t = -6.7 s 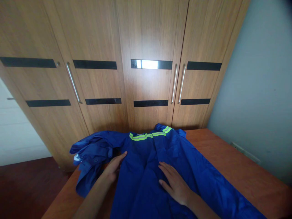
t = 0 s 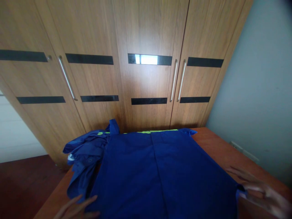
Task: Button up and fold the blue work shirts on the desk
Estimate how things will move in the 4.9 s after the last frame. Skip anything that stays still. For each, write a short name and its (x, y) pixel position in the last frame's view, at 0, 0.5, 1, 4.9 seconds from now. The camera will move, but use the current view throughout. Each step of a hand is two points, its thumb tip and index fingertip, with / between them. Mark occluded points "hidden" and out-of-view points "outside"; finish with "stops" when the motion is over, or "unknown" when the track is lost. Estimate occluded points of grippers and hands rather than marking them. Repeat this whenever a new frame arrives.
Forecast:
blue work shirt with reflective stripe: hidden hidden (154, 159) (167, 172)

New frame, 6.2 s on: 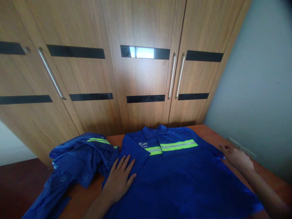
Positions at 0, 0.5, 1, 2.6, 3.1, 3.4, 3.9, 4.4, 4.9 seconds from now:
blue work shirt with reflective stripe: (169, 175) (169, 175) (169, 174) (167, 169) (167, 171) (166, 171) (166, 172) (169, 173) (167, 172)

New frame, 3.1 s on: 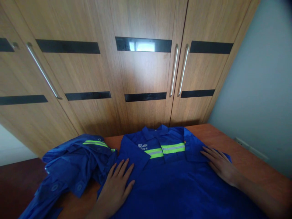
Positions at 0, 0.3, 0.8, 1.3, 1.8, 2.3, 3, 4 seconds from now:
blue work shirt with reflective stripe: (169, 176) (168, 177) (168, 177) (171, 180) (169, 177) (168, 174) (182, 205) (181, 214)
left hand: (133, 183)/(135, 165) (133, 183)/(135, 166) (132, 187)/(137, 170) (133, 196)/(139, 175) (131, 144)/(128, 136) (132, 142)/(132, 141) (117, 203)/(130, 204) outside
right hand: (208, 164)/(201, 154) (202, 162)/(199, 153) (185, 142)/(184, 136) (207, 160)/(204, 149) (193, 137)/(190, 131) (184, 134)/(183, 134) (234, 168)/(227, 165) outside

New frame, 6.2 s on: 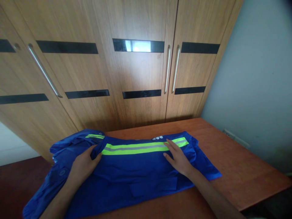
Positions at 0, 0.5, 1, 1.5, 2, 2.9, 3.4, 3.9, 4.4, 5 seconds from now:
blue work shirt with reflective stripe: (142, 170) (145, 170) (147, 170) (155, 171) (152, 173) (143, 171) (139, 172) (146, 173) (146, 173) (145, 169)
right hand: (166, 154)/(165, 144) (187, 141)/(188, 137) (190, 144)/(186, 146) (199, 136)/(194, 135) (156, 124)/(161, 124) (121, 161)/(122, 156) (135, 179)/(134, 163) (154, 200)/(148, 174) (161, 203)/(149, 178) (186, 189)/(177, 167)

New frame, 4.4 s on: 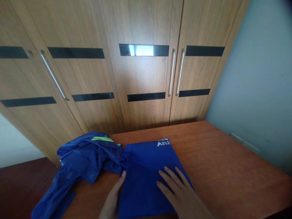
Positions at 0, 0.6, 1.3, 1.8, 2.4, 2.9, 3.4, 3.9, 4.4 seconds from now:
blue work shirt with reflective stripe: (153, 178) (152, 173) (152, 177) (155, 175) (160, 174) (169, 165) (188, 145) (190, 144) (194, 141)
left hand: (129, 172)/(137, 173) (135, 176)/(133, 165) (129, 170)/(130, 165) (147, 165)/(148, 151) (149, 168)/(146, 153) (146, 167)/(141, 153) (149, 173)/(147, 161) unknown
right hand: (169, 210)/(157, 183) (195, 196)/(185, 172) (184, 180)/(175, 161) (160, 159)/(160, 147) (164, 160)/(165, 147) (164, 163)/(166, 150) (183, 145)/(184, 138) (177, 150)/(181, 142) (182, 147)/(185, 140)

